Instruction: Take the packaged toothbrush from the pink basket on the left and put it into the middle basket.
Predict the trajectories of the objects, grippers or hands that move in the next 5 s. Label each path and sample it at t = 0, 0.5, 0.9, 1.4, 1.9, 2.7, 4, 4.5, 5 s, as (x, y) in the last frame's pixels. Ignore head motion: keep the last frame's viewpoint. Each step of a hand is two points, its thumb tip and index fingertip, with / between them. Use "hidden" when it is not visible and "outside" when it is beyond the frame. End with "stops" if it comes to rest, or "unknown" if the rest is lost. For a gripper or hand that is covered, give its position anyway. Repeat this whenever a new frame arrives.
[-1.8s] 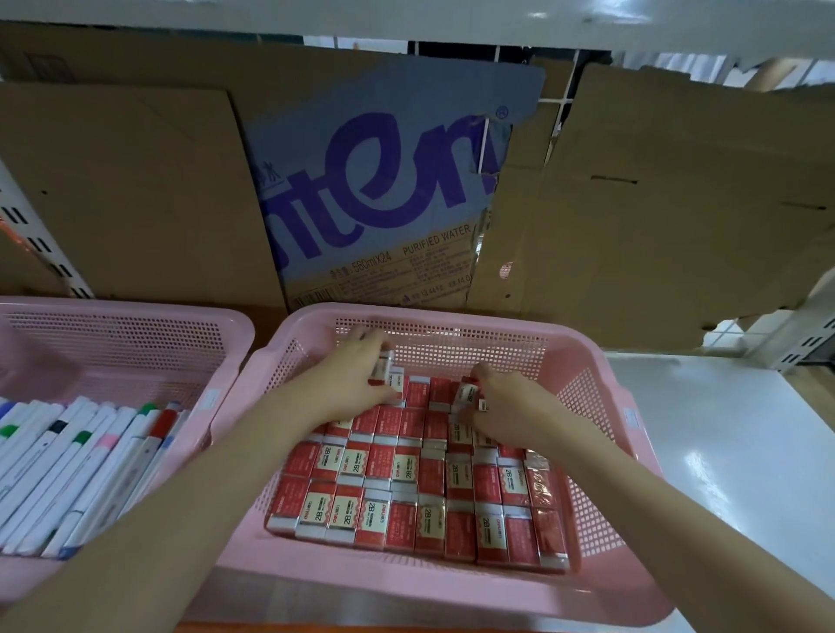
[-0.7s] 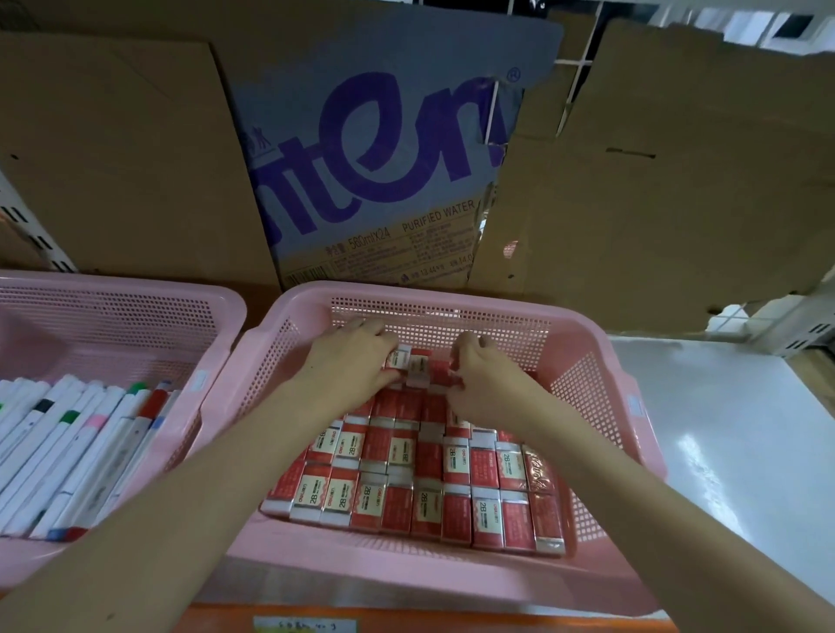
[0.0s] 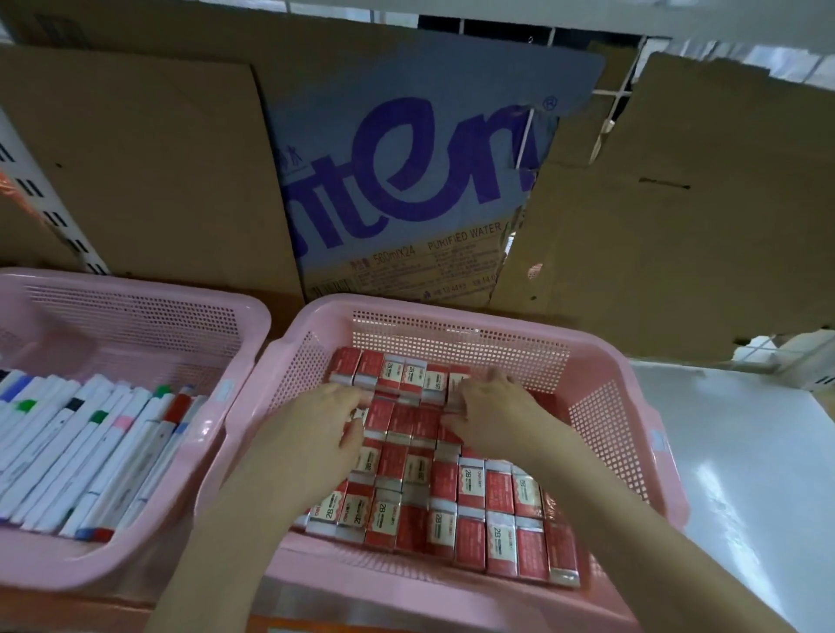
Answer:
left hand: (368, 405)/(385, 384) (141, 464)/(172, 454) outside outside outside outside outside outside outside
right hand: (447, 412)/(463, 392) (341, 481)/(341, 483) outside outside outside outside outside outside outside

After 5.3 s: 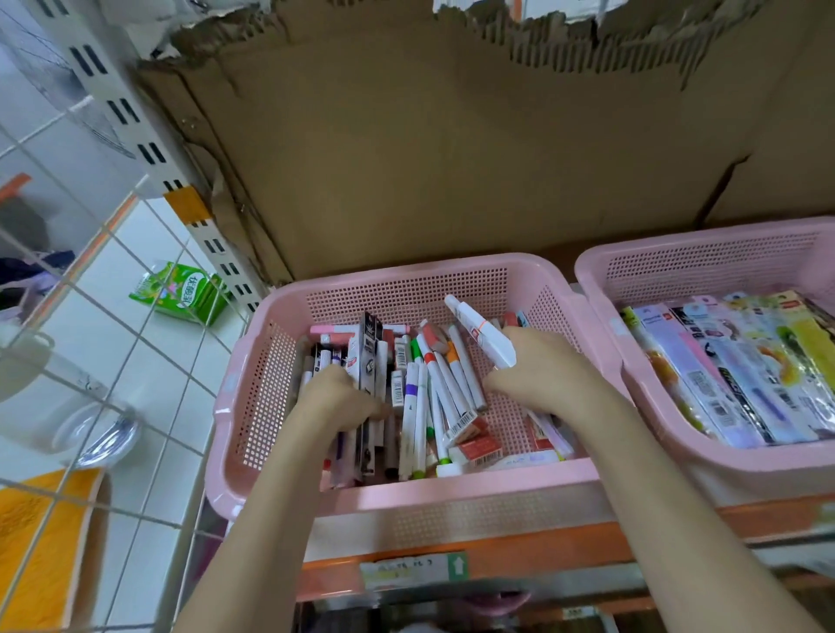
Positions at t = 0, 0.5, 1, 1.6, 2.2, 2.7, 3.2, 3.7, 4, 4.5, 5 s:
bunch of packaged toothbrushes: (365, 365) (337, 326) (356, 323) (474, 308) outside outside (811, 283) (824, 254) (803, 274) (760, 270) (795, 231)
white and pink packaged toothbrush: (489, 339) (500, 335) (485, 337) (679, 287) outside outside outside outside outside (809, 278) outside
bunch of white markers: hidden hidden (492, 330) (700, 270) outside outside outside outside (803, 245) (768, 290) outside
black packaged toothbrush: hidden hidden hidden hidden hidden hidden hidden (833, 307) (804, 343) (798, 371) outside
green packaged toothbrush: hidden hidden hidden hidden outside outside (779, 277) (774, 238) (770, 263) (719, 254) hidden
left hand: (391, 406)/(354, 399) (369, 361)/(357, 346) (371, 363)/(364, 357) (462, 345)/(451, 344) (790, 305)/(775, 275) outside/(834, 301) (798, 327)/(789, 310) (811, 281)/(796, 279) (771, 307)/(776, 304) (742, 297)/(736, 289) (804, 247)/(764, 244)
right hand: (489, 374)/(488, 357) (502, 376)/(510, 372) (491, 373)/(497, 363) (633, 338)/(634, 327) outside outside (788, 277)/outside (829, 234)/outside (786, 295)/(780, 286) (760, 319)/(794, 309) (822, 330)/outside

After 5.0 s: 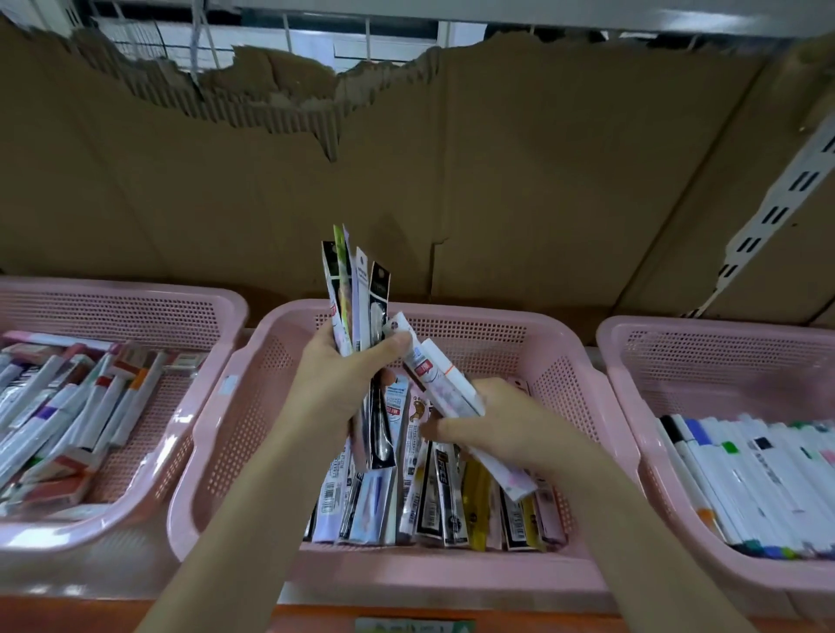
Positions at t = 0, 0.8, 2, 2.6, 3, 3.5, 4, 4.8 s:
bunch of packaged toothbrushes: (359, 320) (340, 311) (403, 317) (371, 316) (411, 349) (430, 375) (423, 362) (428, 389)
white and pink packaged toothbrush: (450, 402) (436, 395) (406, 450) (406, 450) (406, 450) (406, 450) (406, 450) hidden
bunch of white markers: (454, 376) (458, 379) (457, 399) (476, 382) (496, 333) (497, 333) (538, 303) (503, 321)
white marker: hidden hidden hidden hidden hidden hidden (353, 374) (402, 351)
green packaged toothbrush: hidden hidden hidden hidden hidden hidden (435, 384) (445, 424)
left hand: (407, 338)/(389, 328) (381, 326)/(368, 311) (419, 351)/(407, 327) (394, 349)/(377, 324) (402, 379)/(394, 363) (395, 420)/(384, 399) (376, 443)/(355, 407) (446, 397)/(430, 404)
right hand: (418, 428)/(453, 429) (412, 417)/(430, 413) (457, 423)/(472, 415) (457, 407)/(479, 402) (457, 345)/(483, 380) (464, 345)/(470, 368) (490, 318)/(503, 329) (450, 341)/(463, 356)

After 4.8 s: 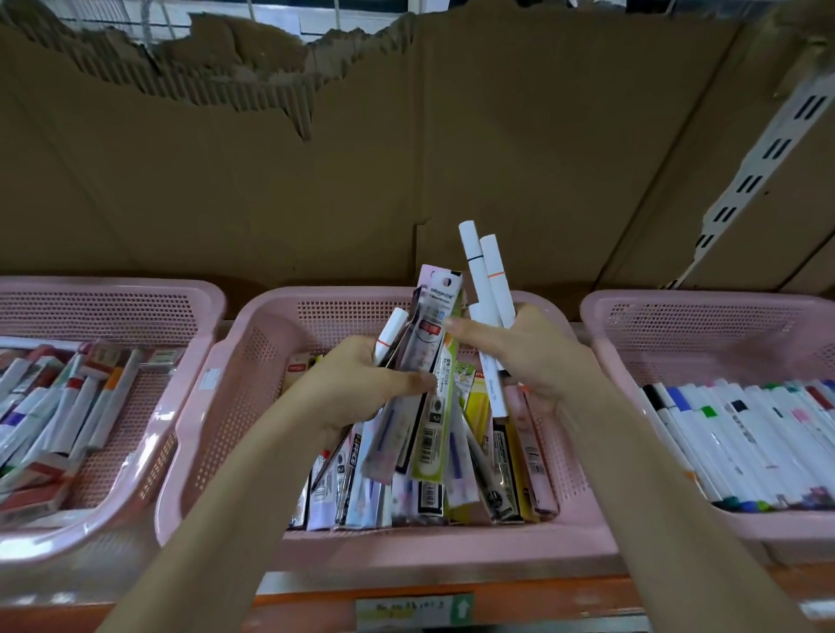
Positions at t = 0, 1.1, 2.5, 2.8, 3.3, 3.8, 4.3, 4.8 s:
bunch of packaged toothbrushes: (417, 372) (427, 375) (353, 347) (363, 347) (348, 356) (413, 373) (407, 393) (380, 424)
bunch of white markers: (489, 300) (504, 348) (456, 380) (483, 363) (428, 385) (479, 321) (479, 325) (432, 349)
white marker: (389, 335) (411, 340) (336, 335) (345, 336) (320, 345) (386, 348) (381, 356) (350, 368)
green packaged toothbrush: (437, 405) (471, 407) (507, 471) stops
left hand: (436, 378)/(419, 387) (448, 374)/(423, 376) (363, 359)/(352, 356) (371, 358)/(352, 364) (356, 365)/(335, 391) (428, 373)/(408, 394) (416, 383)/(402, 401) (371, 405)/(347, 409)
right hand: (437, 322)/(450, 337) (467, 388)/(474, 382) (456, 411)/(471, 398) (479, 396)/(496, 395) (442, 413)/(454, 410) (444, 341)/(471, 363) (444, 358)/(475, 367) (409, 379)/(439, 376)

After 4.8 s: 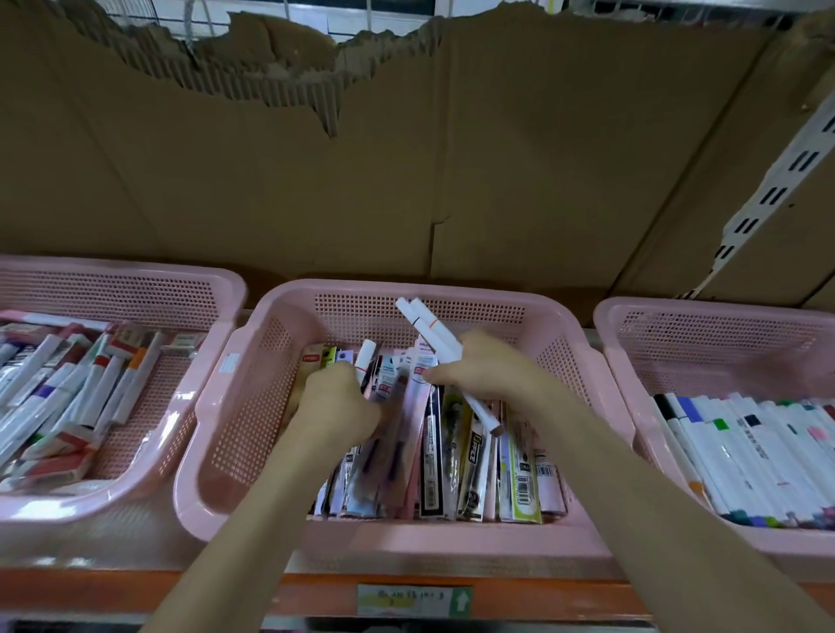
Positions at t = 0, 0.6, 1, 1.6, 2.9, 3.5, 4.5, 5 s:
bunch of packaged toothbrushes: (389, 418) (393, 423) (375, 406) (395, 420) (391, 431) stops
bunch of white markers: (444, 346) (447, 381) (463, 372) (461, 377) (444, 346) (619, 347) outside (743, 389)
white marker: (363, 360) (383, 385) (359, 373) (381, 375) hidden (400, 296) (680, 473) (687, 470)
left hand: (382, 397)/(358, 400) (398, 420)/(369, 418) (380, 422)/(352, 421) (397, 419)/(370, 420) (376, 391)/(350, 393) (406, 300)/(411, 350) (673, 384)/(646, 373) (727, 326)/(727, 347)
right hand: (420, 375)/(450, 373) (430, 411)/(455, 401) (439, 404)/(466, 395) (441, 412)/(476, 407) (416, 363)/(442, 389) (567, 344)/(576, 401) (822, 394)/outside (726, 411)/(772, 433)

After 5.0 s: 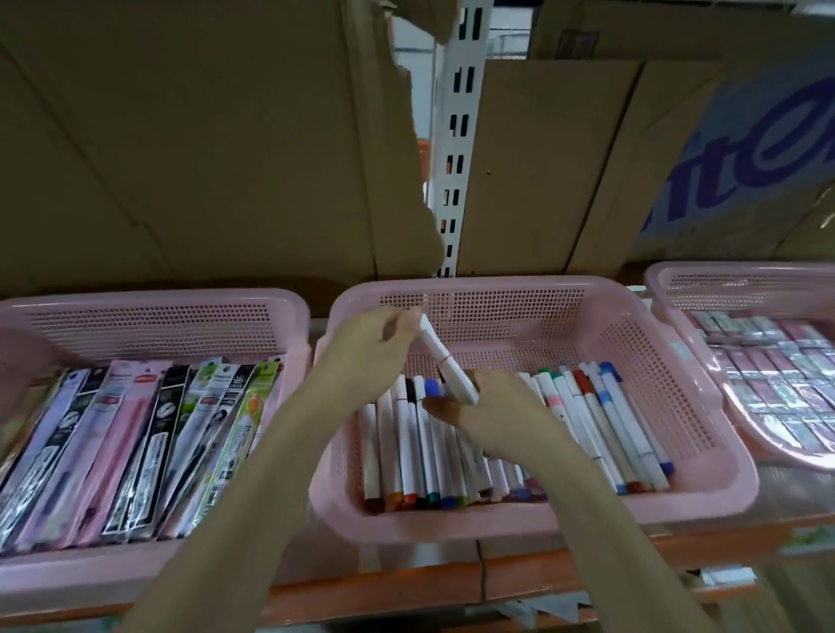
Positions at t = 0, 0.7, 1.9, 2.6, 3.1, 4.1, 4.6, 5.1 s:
bunch of white markers: (450, 368) (457, 370) (481, 408) (481, 435) hidden hidden hidden hidden
red eraser: hidden hidden (516, 430) (535, 385) (724, 317) (797, 375) outside (821, 327)
left hand: (414, 306)/(427, 326) (440, 295)/(451, 301) (411, 358)/(410, 347) (464, 383)/(437, 382) (632, 332)/(600, 313) (777, 399)/(753, 385) (823, 332)/(790, 310) (773, 340)/(763, 317)
right hand: (422, 393)/(459, 412) (432, 411)/(461, 414) (446, 374)/(488, 399) (514, 386)/(523, 378) (695, 314)/(694, 304) (818, 386)/(780, 364) outside (832, 333)/(797, 315)

